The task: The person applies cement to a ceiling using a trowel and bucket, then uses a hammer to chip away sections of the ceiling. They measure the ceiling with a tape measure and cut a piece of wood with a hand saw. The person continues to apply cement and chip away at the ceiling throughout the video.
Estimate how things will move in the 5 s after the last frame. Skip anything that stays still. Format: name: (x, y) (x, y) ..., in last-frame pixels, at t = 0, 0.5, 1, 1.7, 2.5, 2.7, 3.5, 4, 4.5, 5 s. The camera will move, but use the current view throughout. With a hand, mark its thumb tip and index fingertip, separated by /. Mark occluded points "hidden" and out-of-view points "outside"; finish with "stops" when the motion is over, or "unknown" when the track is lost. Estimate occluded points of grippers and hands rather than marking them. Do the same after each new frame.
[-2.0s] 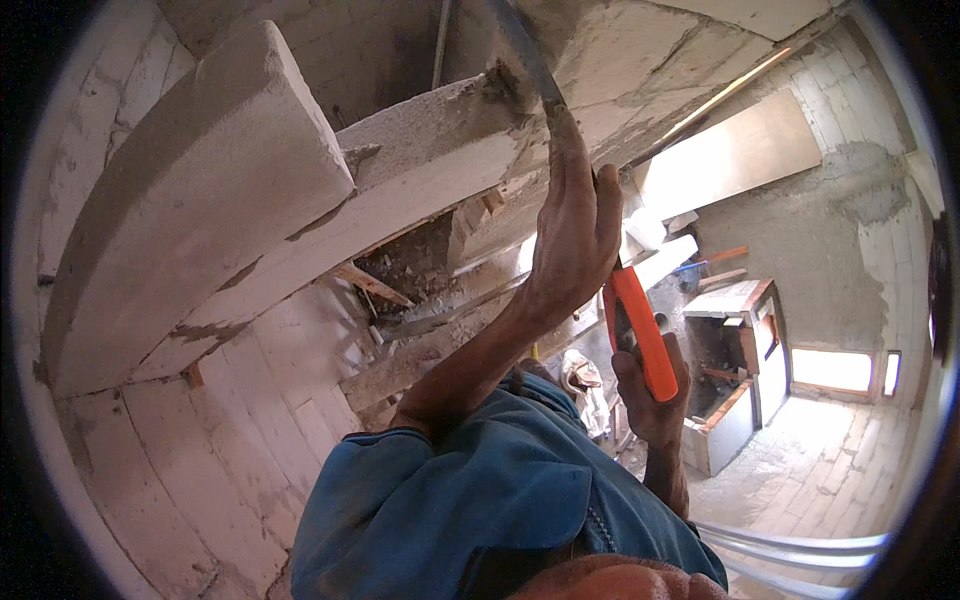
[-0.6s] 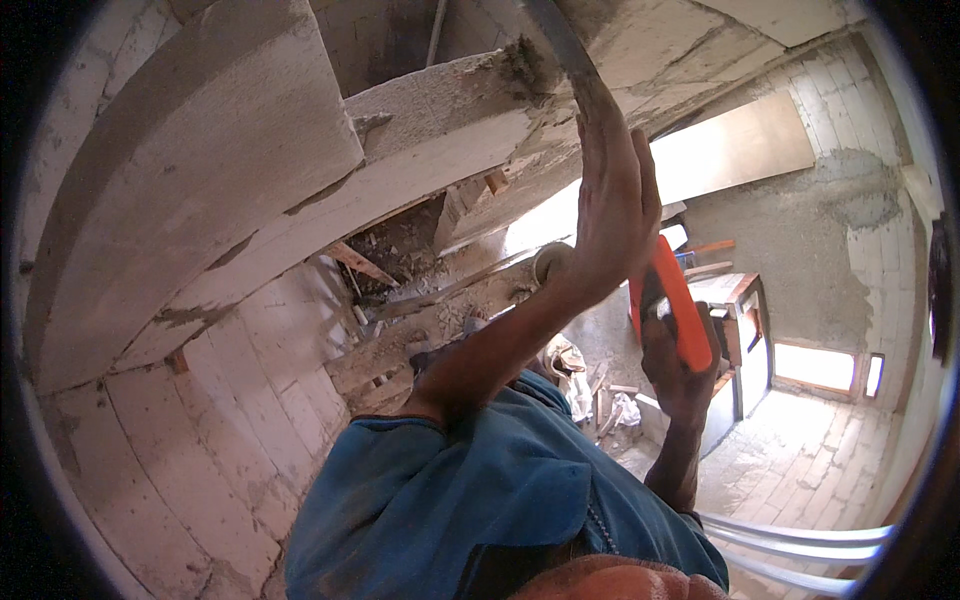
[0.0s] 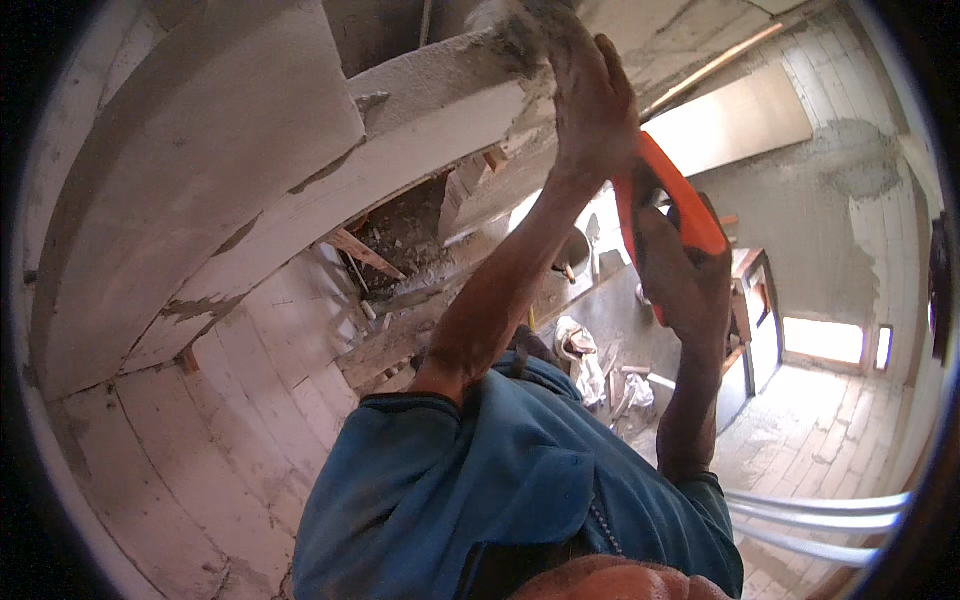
hand saw with orange handle: (624, 138) (605, 144) (592, 149) (589, 117) (598, 119) (596, 119) (619, 196) (615, 178) (585, 138) (589, 156)
left hand: (605, 63)/(588, 32) (598, 71)/(546, 30) (587, 73)/(539, 28) (582, 54)/(540, 22) (582, 49)/(545, 21) (581, 42)/(548, 19) (468, 96)/(436, 62) (562, 119)/(535, 73) (586, 83)/(548, 37) (589, 84)/(542, 41)
right hand: (649, 216)/(656, 223) (636, 240)/(648, 246) (604, 258)/(623, 250) (618, 206)/(624, 215) (632, 162)/(627, 173) (645, 151)/(630, 160) (657, 327)/(669, 322) (650, 301)/(662, 297) (619, 227)/(632, 228) (627, 233)/(641, 240)

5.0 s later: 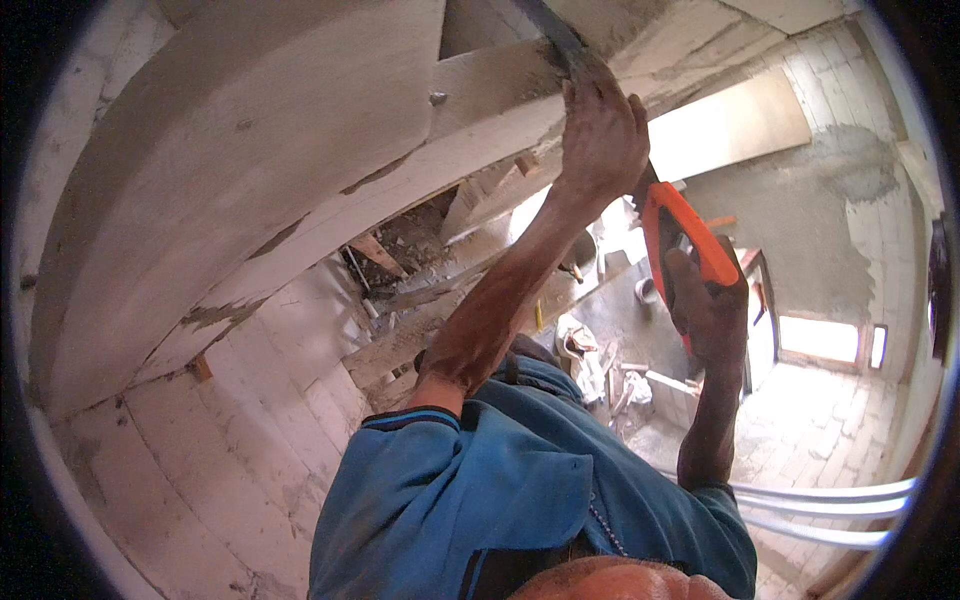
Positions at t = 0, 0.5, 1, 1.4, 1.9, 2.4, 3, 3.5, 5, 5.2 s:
hand saw with orange handle: (638, 172) (724, 201) (694, 182) (687, 167) (652, 146) (607, 202) (617, 323) (530, 320) (533, 287) (533, 287)
pointed steel trowel: (574, 265) (574, 265) (574, 265) (574, 265) (574, 265) (574, 265) (574, 265) (574, 265) (540, 254) (534, 168)
left hand: (636, 102)/(593, 57) (539, 65)/(507, 27) (553, 75)/(542, 55) (509, 62)/(503, 38) (544, 182)/(527, 156) (451, 286)/(424, 268) (384, 372)/(373, 364) (363, 421)/(355, 427) (372, 400)/(365, 394) (366, 374)/(363, 371)
right hand: (675, 247)/(681, 252) (720, 353)/(713, 342) (718, 339)/(702, 320) (737, 316)/(712, 296) (721, 296)/(689, 268) (709, 315)/(696, 305) (643, 368)/(631, 377) (522, 342)/(531, 337) (592, 298)/(564, 300) (620, 218)/(589, 223)

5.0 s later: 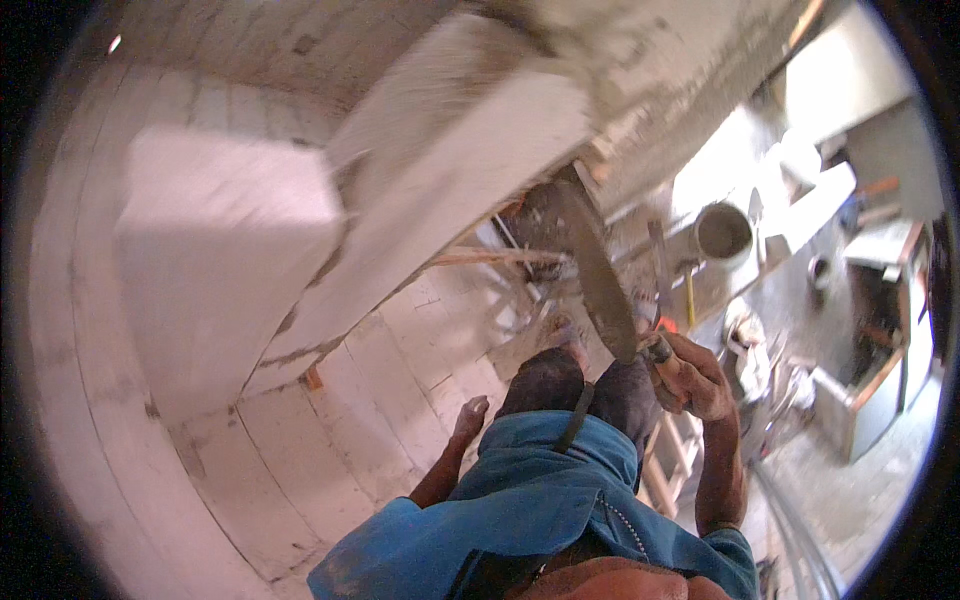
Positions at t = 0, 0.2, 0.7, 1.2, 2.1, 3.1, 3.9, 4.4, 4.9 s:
pointed steel trowel: (607, 292) (431, 251) (290, 193) (276, 191) (279, 389) (561, 124) (667, 167) (536, 124) (568, 244)
left hand: (484, 407)/(482, 399) (483, 381)/(484, 376) (498, 419)/(501, 414) (510, 412)/(511, 408) (502, 433)/(502, 431) (530, 398)/(531, 392) (524, 391)/(525, 389) (525, 400)/(527, 398) (540, 401)/(540, 399)
right hand: (679, 355)/(652, 345) (594, 322)/(586, 300) (327, 155)/(368, 201) (323, 158)/(367, 196) (309, 386)/(317, 355) (628, 194)/(601, 193) (720, 246)/(705, 232) (591, 196)/(604, 190) (644, 289)/(627, 294)

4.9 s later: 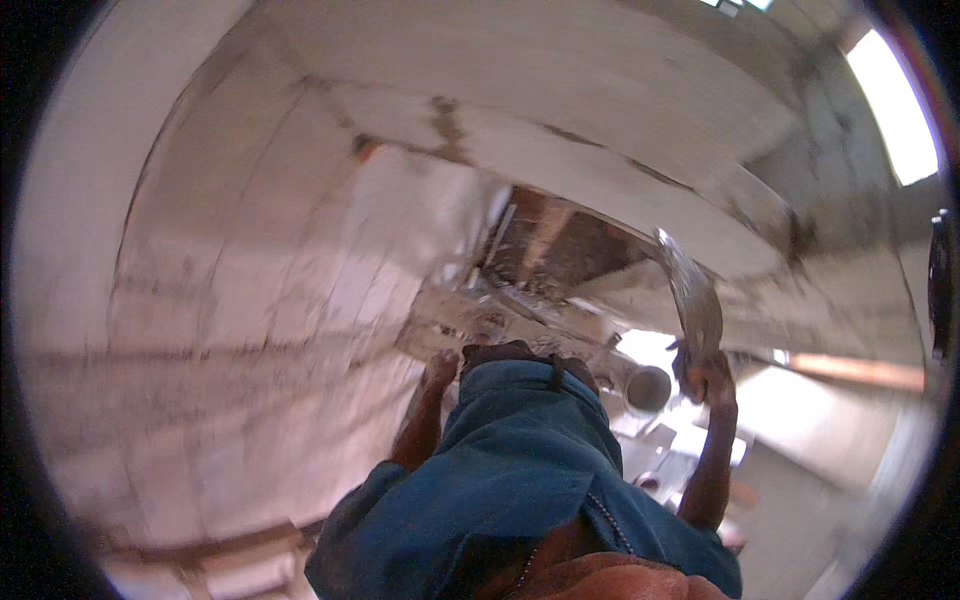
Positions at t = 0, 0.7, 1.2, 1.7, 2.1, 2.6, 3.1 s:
pointed steel trowel: (696, 307) (380, 147) (353, 103) (313, 87) (303, 106) (324, 69) (374, 135)
left hand: (455, 355)/(453, 353) (425, 403)/(427, 406) (429, 389)/(426, 386) (407, 382)/(411, 380) (409, 371)/(409, 376) (425, 383)/(427, 383) (426, 385)/(428, 384)
right hand: (702, 360)/(680, 355) (388, 186)/(391, 187) (368, 146)/(365, 133) (327, 127)/(336, 118) (321, 171)/(330, 149) (320, 130)/(325, 128) (373, 190)/(377, 187)

